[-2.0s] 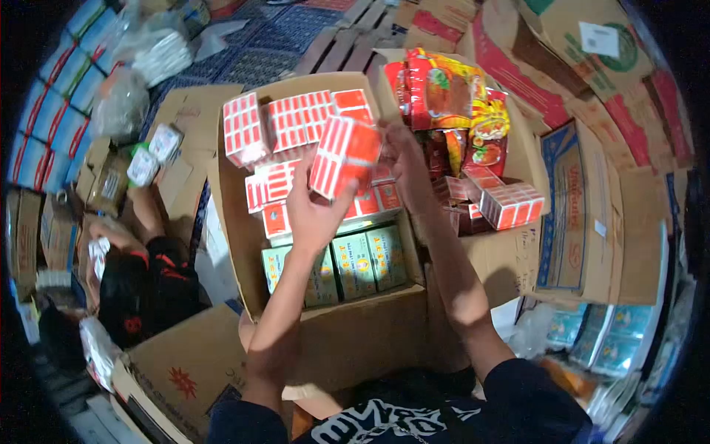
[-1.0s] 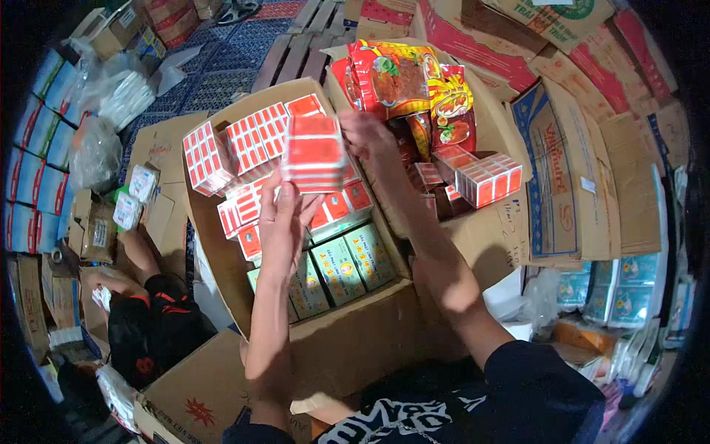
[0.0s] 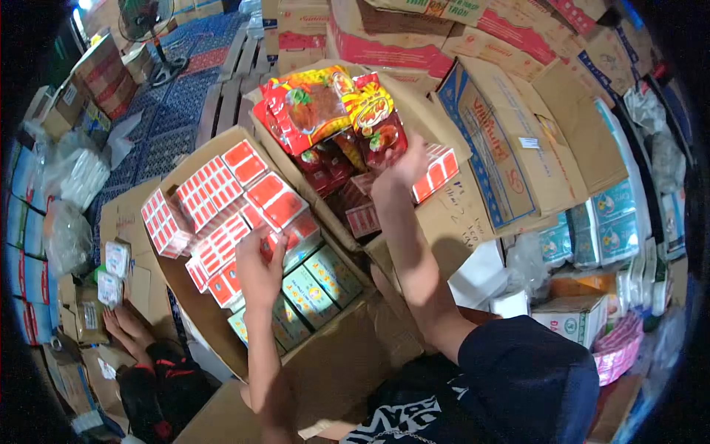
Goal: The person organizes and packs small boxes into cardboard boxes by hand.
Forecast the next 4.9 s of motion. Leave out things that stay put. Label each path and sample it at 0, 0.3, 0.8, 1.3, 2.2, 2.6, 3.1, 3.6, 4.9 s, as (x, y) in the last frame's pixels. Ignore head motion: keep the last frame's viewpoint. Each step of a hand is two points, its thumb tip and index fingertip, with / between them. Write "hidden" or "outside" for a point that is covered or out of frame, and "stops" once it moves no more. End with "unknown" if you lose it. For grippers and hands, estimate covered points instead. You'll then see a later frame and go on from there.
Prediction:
red and white shrink-wrapped pack of small boxes: (435, 172) (435, 172) (428, 167) (280, 143) (219, 236) (221, 234) (221, 236) stops
red and white shrink-wrapped pack of small boxes: (394, 166) (394, 166) (394, 166) (394, 166) (394, 166) (394, 166) (394, 166) (404, 168) (301, 134)
left hand: (284, 239)/(265, 232) (285, 241)/(266, 232) (284, 241)/(265, 231) (231, 237)/(203, 218) (203, 256)/(199, 259) (199, 252)/(198, 252) (192, 250)/(184, 245) (194, 248)/(183, 243) (200, 245)/(191, 236)
right hand: (403, 124)/(406, 123) (412, 159)/(391, 156) (431, 149)/(418, 154) (293, 172)/(305, 148) (249, 244)/(233, 202) (254, 220)/(247, 174) (396, 137)/(372, 128) (418, 158)/(400, 146) (341, 148)/(323, 141)

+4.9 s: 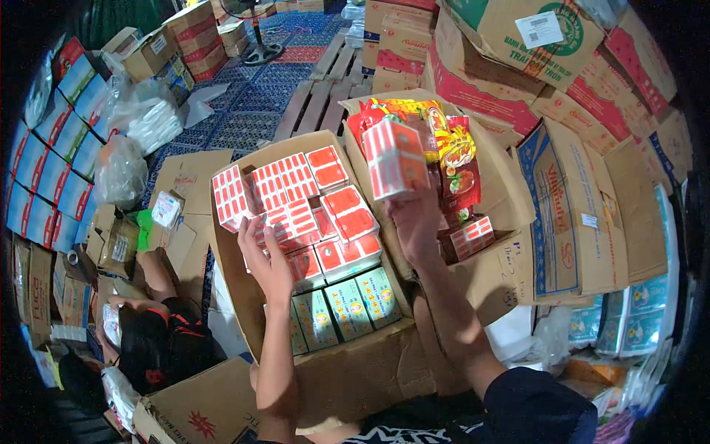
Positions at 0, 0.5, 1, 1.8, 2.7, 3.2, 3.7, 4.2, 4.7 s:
red and white shrink-wrapped pack of small boxes: (395, 160) (343, 210) (337, 207) (333, 199) stops
left hand: (268, 230)/(260, 219) (267, 231)/(261, 219) (274, 227)/(248, 223) stops
right hand: (428, 184)/(413, 173) (356, 215)/(365, 187) (349, 215)/(364, 189) (335, 208)/(338, 195) (333, 208)/(339, 196) (451, 175)/(435, 164) (444, 198)/(428, 184) (441, 215)/(427, 190) (440, 189)/(422, 172)

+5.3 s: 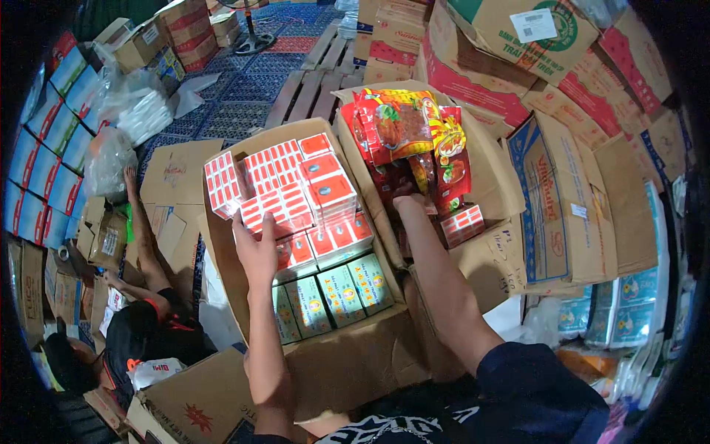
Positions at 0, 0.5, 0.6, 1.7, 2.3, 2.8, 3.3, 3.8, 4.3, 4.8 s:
red and white shrink-wrapped pack of small boxes: (423, 205) (421, 199) (422, 199) (366, 169) (201, 231) (181, 213) (217, 238) (229, 233) (230, 231) (228, 227)
left hand: (266, 215)/(241, 210) (267, 216)/(239, 210) (267, 215)/(240, 210) (298, 237)/(264, 205) (235, 231)/(241, 214) (187, 235)/(193, 231) (209, 247)/(207, 254) (229, 241)/(223, 256) (222, 242)/(217, 246) (236, 248)/(218, 243)
right hand: (425, 172)/(414, 150) (412, 174)/(404, 164) (410, 191)/(410, 189) (356, 198)/(373, 162) (319, 201)/(315, 175) (352, 176)/(352, 154) (356, 165)/(355, 149) (363, 164)/(360, 149) (353, 173)/(358, 159) (326, 214)/(336, 159)

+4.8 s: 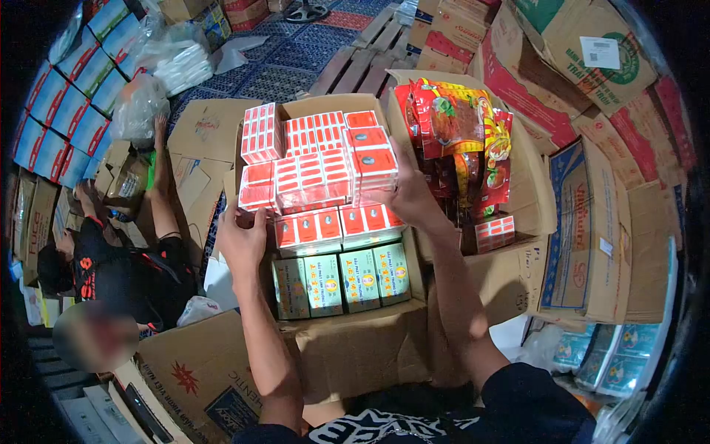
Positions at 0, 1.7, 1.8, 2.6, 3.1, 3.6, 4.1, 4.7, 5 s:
red and white shrink-wrapped pack of small boxes: (373, 160) (371, 160) (371, 160) (371, 160) (369, 155) (364, 137) (364, 137) (357, 112) (312, 115)
red and white shrink-wrapped pack of small boxes: (453, 242) (453, 242) (451, 233) (416, 157) (428, 167) (393, 191) (356, 189) (238, 200) (208, 208)
left hand: (262, 211)/(243, 203) (303, 200)/(289, 173) (302, 200)/(287, 173) (341, 211)/(334, 186) (385, 227)/(376, 181) (385, 222)/(371, 184) (334, 195)/(333, 178) (239, 188)/(256, 172) (203, 199)/(219, 178)
right hand: (366, 193)/(387, 138) (433, 215)/(439, 202) (445, 189)/(451, 177) (458, 155)/(473, 142) (476, 168)/(494, 160) (427, 175)/(460, 165) (393, 198)/(426, 171) (365, 115)/(376, 86) (318, 110)/(336, 86)

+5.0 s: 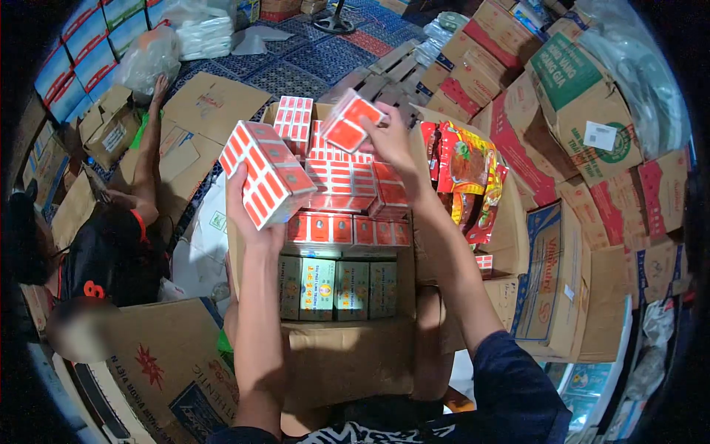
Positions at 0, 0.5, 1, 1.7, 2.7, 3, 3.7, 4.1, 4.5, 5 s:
red and white shrink-wrapped pack of small boxes: (389, 189) (389, 189) (389, 189) (389, 189) (389, 189) (389, 189) (402, 131) (389, 138) stops
red and white shrink-wrapped pack of small boxes: (339, 183) (339, 183) (339, 183) (339, 183) (339, 183) (339, 183) (346, 181) (345, 183) (350, 184) (382, 179)
red and white shrink-wrapped pack of small boxes: (352, 122) (322, 122) stops
red and white shrink-wrapped pack of small boxes: (266, 174) (278, 174) (305, 176) (362, 124) stops
left hand: (243, 166)/(259, 151) (259, 165)/(272, 155) (288, 162)/(290, 153) (323, 175)/(311, 162) (332, 189)/(319, 184) (346, 208)/(332, 167) (337, 204)/(327, 167) (337, 203)/(327, 168) (335, 205)/(329, 170) (351, 201)/(341, 171)
right hand: (360, 119)/(378, 104) (325, 119)/(332, 127) (331, 176)/(325, 158) (381, 120)/(375, 117) (378, 143)/(387, 123) (396, 197)/(384, 148) (389, 158)/(413, 113) (384, 161)/(406, 133) (374, 186)/(390, 150) (379, 202)/(402, 160)

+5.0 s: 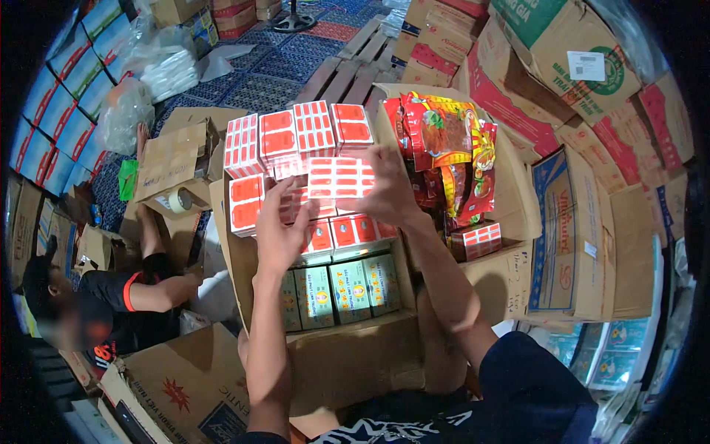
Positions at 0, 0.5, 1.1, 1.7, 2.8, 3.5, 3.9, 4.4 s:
red and white shrink-wrapped pack of small boxes: (341, 179) (329, 170) (332, 165) (332, 165) (348, 156) (491, 181) (482, 200) (482, 200)
red and white shrink-wrapped pack of small boxes: (246, 203) (246, 203) (248, 198) (287, 180) (291, 177) (285, 178) (287, 184) (289, 182)
left hand: (313, 210)/(297, 182) (296, 209)/(282, 189) (267, 209)/(235, 192) (304, 204)/(278, 172) (325, 208)/(268, 176) (312, 202)/(257, 180) (313, 212)/(263, 187) (314, 212)/(270, 185)
right hand: (346, 202)/(357, 152) (341, 192)/(346, 148) (343, 185)/(352, 144) (343, 185)/(352, 143) (359, 175)/(384, 127) (470, 149)/(461, 129) (329, 210)/(331, 168) (322, 229)/(325, 162)

